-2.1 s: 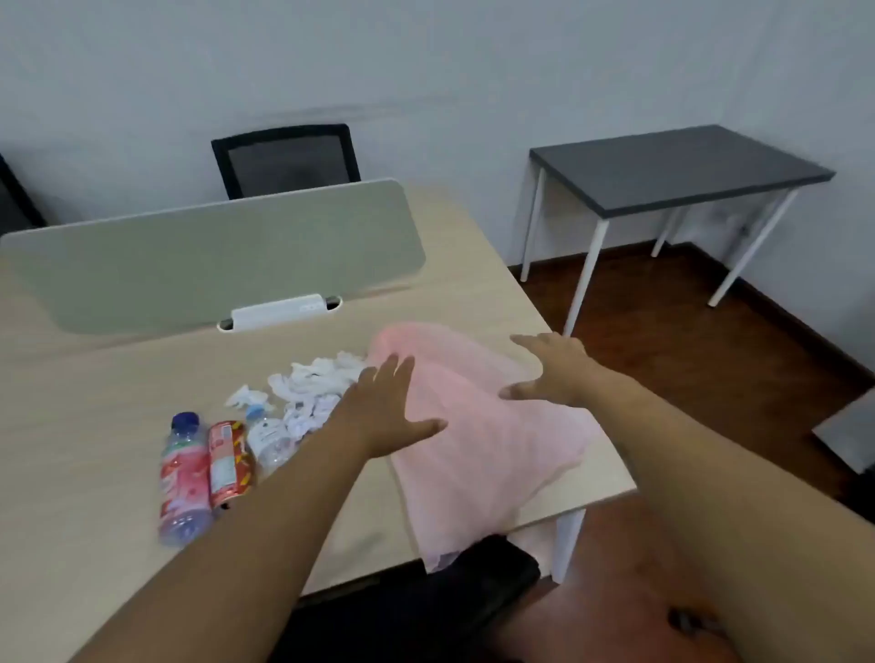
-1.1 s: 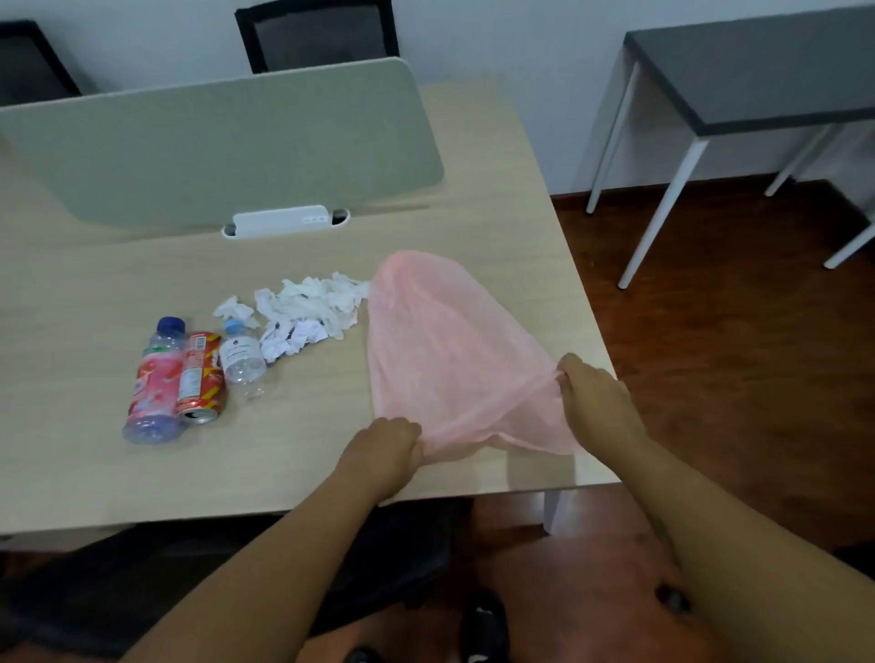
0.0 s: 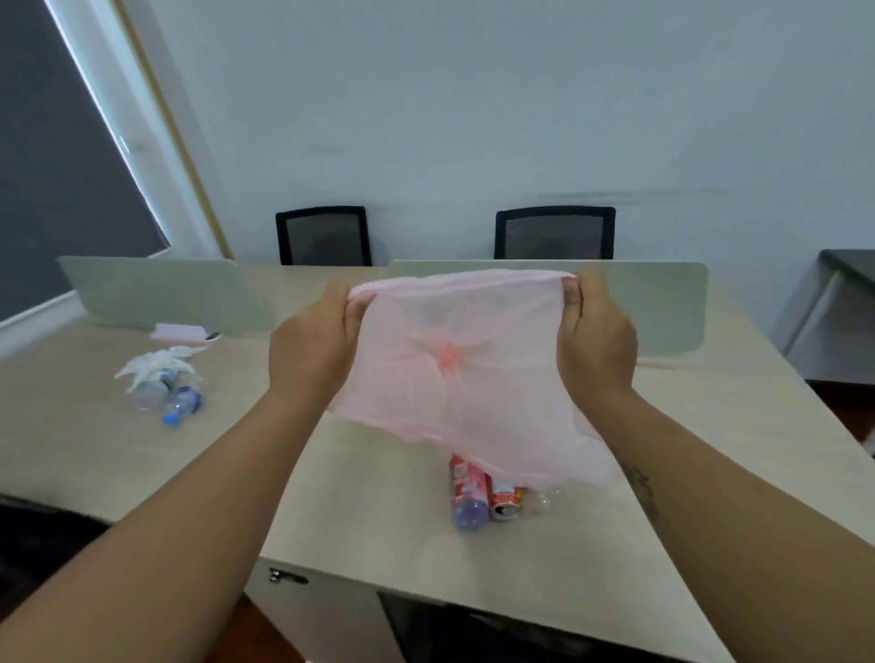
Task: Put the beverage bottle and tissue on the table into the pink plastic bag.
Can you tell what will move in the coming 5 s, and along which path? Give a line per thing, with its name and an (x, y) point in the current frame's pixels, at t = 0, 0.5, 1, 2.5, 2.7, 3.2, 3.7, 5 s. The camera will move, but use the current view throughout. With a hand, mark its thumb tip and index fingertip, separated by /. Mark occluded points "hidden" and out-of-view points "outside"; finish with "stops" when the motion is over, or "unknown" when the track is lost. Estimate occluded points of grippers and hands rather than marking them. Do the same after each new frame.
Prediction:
pink plastic bag: (465, 369) (348, 466) (348, 463) (328, 419) stops
pink-labelled bottle: (469, 489) (469, 489) (456, 464) (328, 434) stops
red cola can: (505, 496) (505, 496) (505, 496) (505, 496) (506, 470) (389, 454) stops
left hand: (367, 292)/(344, 304) (272, 383)/(259, 395) (314, 380)/(305, 398) (328, 373)/(311, 389) (341, 376)/(324, 391) (331, 359)/(324, 371) (343, 369)/(335, 381) (325, 357)/(320, 369)
right hand: (575, 280)/(571, 297) (430, 400)/(430, 408) (437, 454)/(456, 435) (407, 465)/(430, 442) (470, 491)/(493, 456) (373, 467)/(384, 431) (424, 444)/(436, 424) (382, 422)/(399, 414)

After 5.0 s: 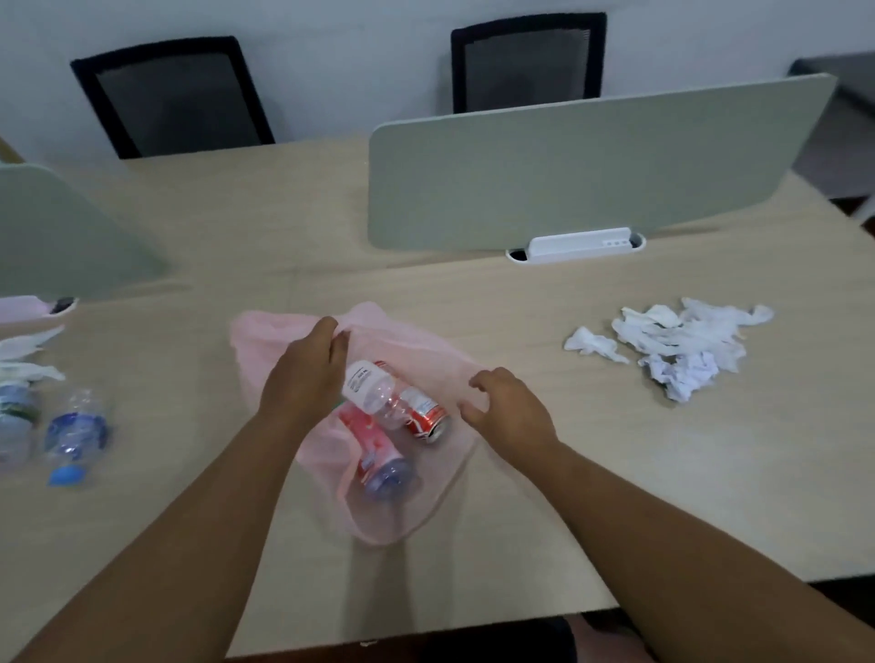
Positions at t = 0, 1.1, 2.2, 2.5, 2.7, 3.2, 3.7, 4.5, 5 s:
pink plastic bag: (372, 410) (443, 336) (354, 388) (391, 365) (414, 349) (468, 317) (479, 308) (406, 369) (336, 392)
crumpled white tissues: (688, 355) (688, 350) (369, 347) hidden hidden hidden hidden hidden hidden
white tissue scraps: (596, 343) (596, 343) (596, 343) (596, 343) (596, 343) (631, 321) (733, 305) (447, 318) (324, 357)
left hand: (344, 329)/(338, 350) (522, 270)/(514, 284) (351, 279)/(335, 293) (459, 265)/(431, 289) (518, 266)/(486, 285) (578, 267)/(548, 275) (578, 264)/(558, 277) (446, 251)/(413, 266) (306, 327)/(292, 304)
right hand: (459, 402)/(471, 379) (666, 369)/(678, 363) (358, 386)/(345, 336) (506, 364)/(519, 332) (590, 372)/(615, 311) (624, 341)/(634, 327) (702, 329)/(709, 327) (461, 339)/(459, 332) (357, 378)/(362, 348)

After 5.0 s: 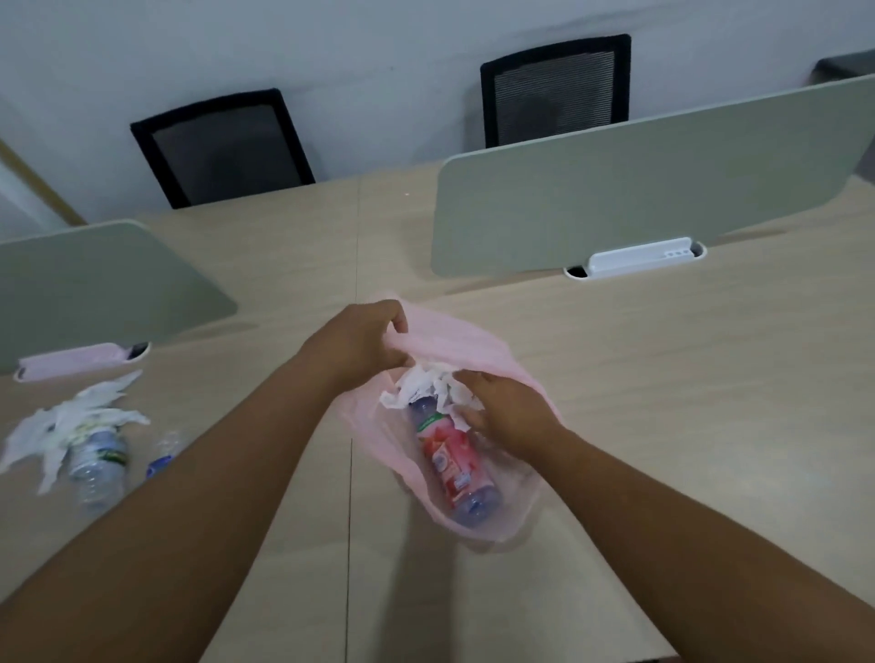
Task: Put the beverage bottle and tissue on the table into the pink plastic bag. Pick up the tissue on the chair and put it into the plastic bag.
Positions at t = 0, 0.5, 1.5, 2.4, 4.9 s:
pink plastic bag: (448, 421) (443, 381) (641, 444) (606, 442) (665, 424)
white tissue scraps: (432, 387) (424, 364) hidden hidden hidden
left hand: (415, 358)/(399, 335) (314, 258)/(326, 263) (702, 485)/(678, 449) (739, 550)/(738, 522) (755, 475)/(749, 457)
right hand: (456, 406)/(454, 375) (604, 326)/(592, 322) outside outside outside

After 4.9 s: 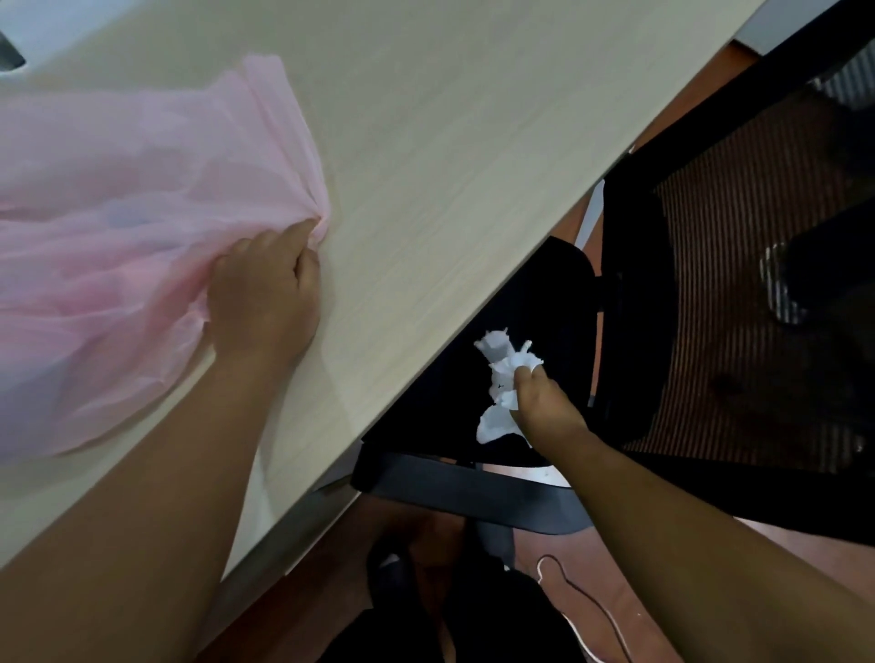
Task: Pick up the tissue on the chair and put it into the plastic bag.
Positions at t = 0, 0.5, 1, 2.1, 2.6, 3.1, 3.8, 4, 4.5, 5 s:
pink plastic bag: (137, 246) (163, 253) (159, 247) hidden hidden outside outside outside outside outside
black mesh office chair: (656, 342) (656, 342) (656, 342) hidden hidden hidden outside outside outside (691, 350)
crumpled white tissue: (506, 385) (501, 381) (504, 387) outside (58, 350) stops
right hand: (526, 400)/(524, 384) (507, 386)/(502, 331) (513, 370)/(514, 363) outside outside (176, 218)/(133, 110) outside outside (676, 652)/(729, 611) (367, 554)/(438, 570)

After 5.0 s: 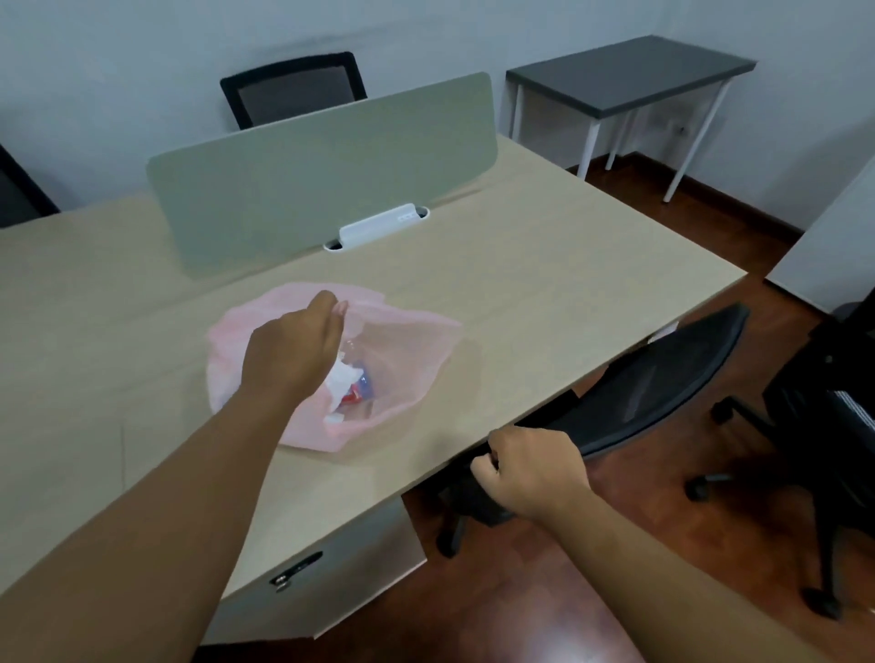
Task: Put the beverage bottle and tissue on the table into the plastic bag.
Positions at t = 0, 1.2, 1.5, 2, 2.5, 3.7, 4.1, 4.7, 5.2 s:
pink plastic bag: (328, 362) (121, 426) (49, 431) (37, 439) (33, 429) (39, 423) (37, 409) outside outside
clear bottle with blue label: outside outside outside outside (22, 438) (96, 405) stops
clear bottle with green label: outside outside outside outside outside outside (15, 409) hidden hidden
left hand: (338, 305)/(325, 321) outside outside outside outside outside outside outside outside
right hand: (486, 451)/(511, 465) (88, 370)/(88, 372) outside/(16, 365) outside outside outside (3, 319)/(12, 320) outside outside

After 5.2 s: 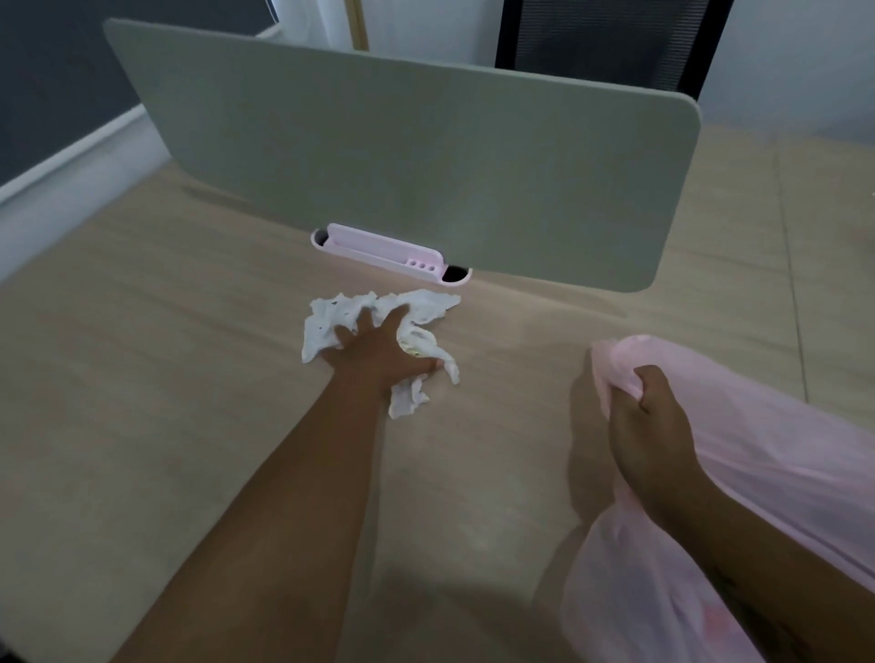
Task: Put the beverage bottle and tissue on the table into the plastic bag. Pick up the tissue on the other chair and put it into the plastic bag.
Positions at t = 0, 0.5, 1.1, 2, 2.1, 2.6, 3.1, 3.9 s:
pink plastic bag: (718, 506) (765, 549) outside outside outside outside outside outside
white tissues with yellowish wad: (383, 335) (443, 375) outside hidden hidden hidden hidden hidden
left hand: (443, 358)/(404, 303) (453, 367)/(433, 363) outside (852, 593)/(820, 587) outside (514, 351)/(485, 383) outside unknown
right hand: (623, 381)/(613, 385) (659, 386)/(651, 379) outside unknown

